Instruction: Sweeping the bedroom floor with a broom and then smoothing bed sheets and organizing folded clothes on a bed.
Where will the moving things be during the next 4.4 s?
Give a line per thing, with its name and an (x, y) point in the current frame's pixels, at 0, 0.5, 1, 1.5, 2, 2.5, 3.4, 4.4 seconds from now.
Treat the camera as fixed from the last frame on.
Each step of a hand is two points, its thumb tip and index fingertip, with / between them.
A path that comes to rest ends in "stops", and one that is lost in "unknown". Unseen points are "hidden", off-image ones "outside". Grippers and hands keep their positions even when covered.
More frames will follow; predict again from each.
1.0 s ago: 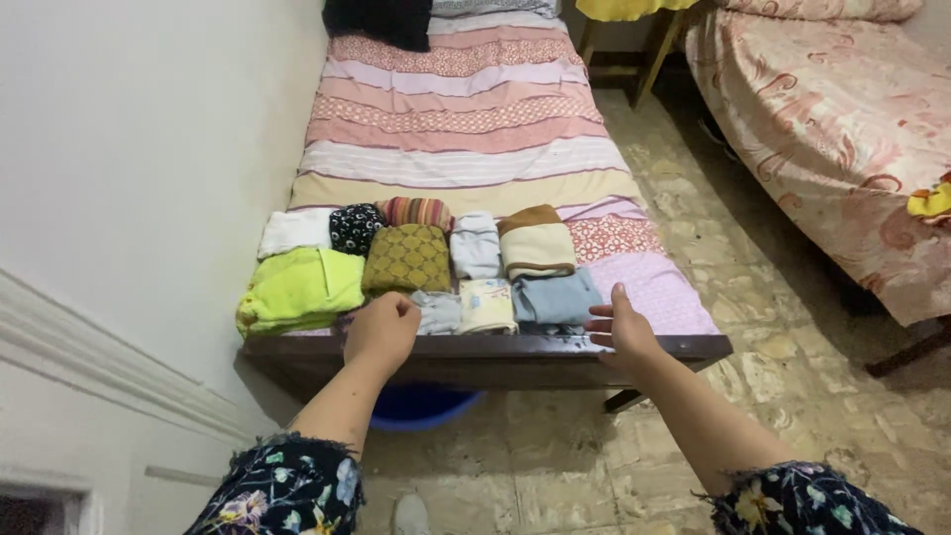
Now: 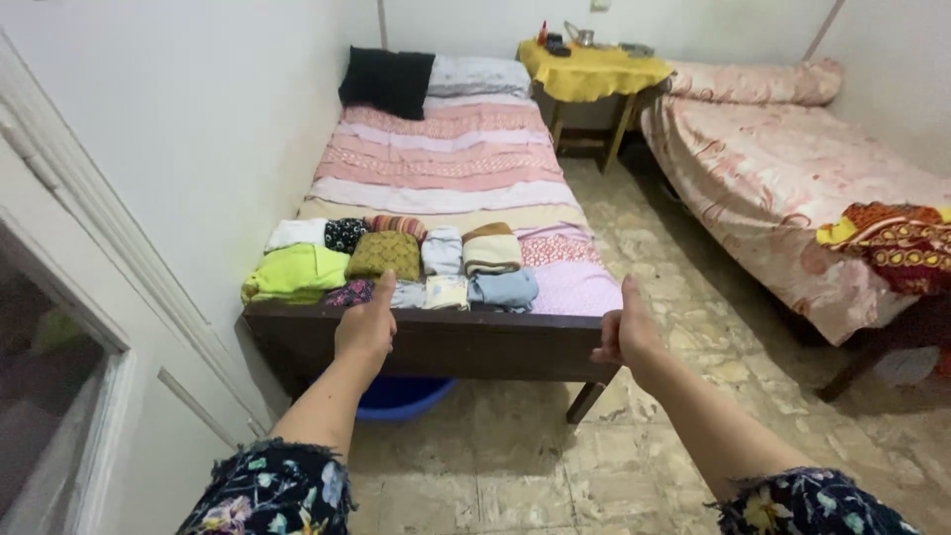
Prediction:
left hand: (391, 276)/(390, 336) (372, 238)/(374, 313) (401, 221)/(405, 292) (487, 226)/(476, 300) (618, 224)/(594, 293) (758, 225)/(713, 293) (821, 244)/(773, 306) (573, 244)/(539, 210)
right hand: (634, 279)/(611, 338) (694, 246)/(672, 322) (731, 254)/(697, 332) (815, 303)/(767, 386) outside/(924, 446) outside outside (843, 274)/(875, 269)

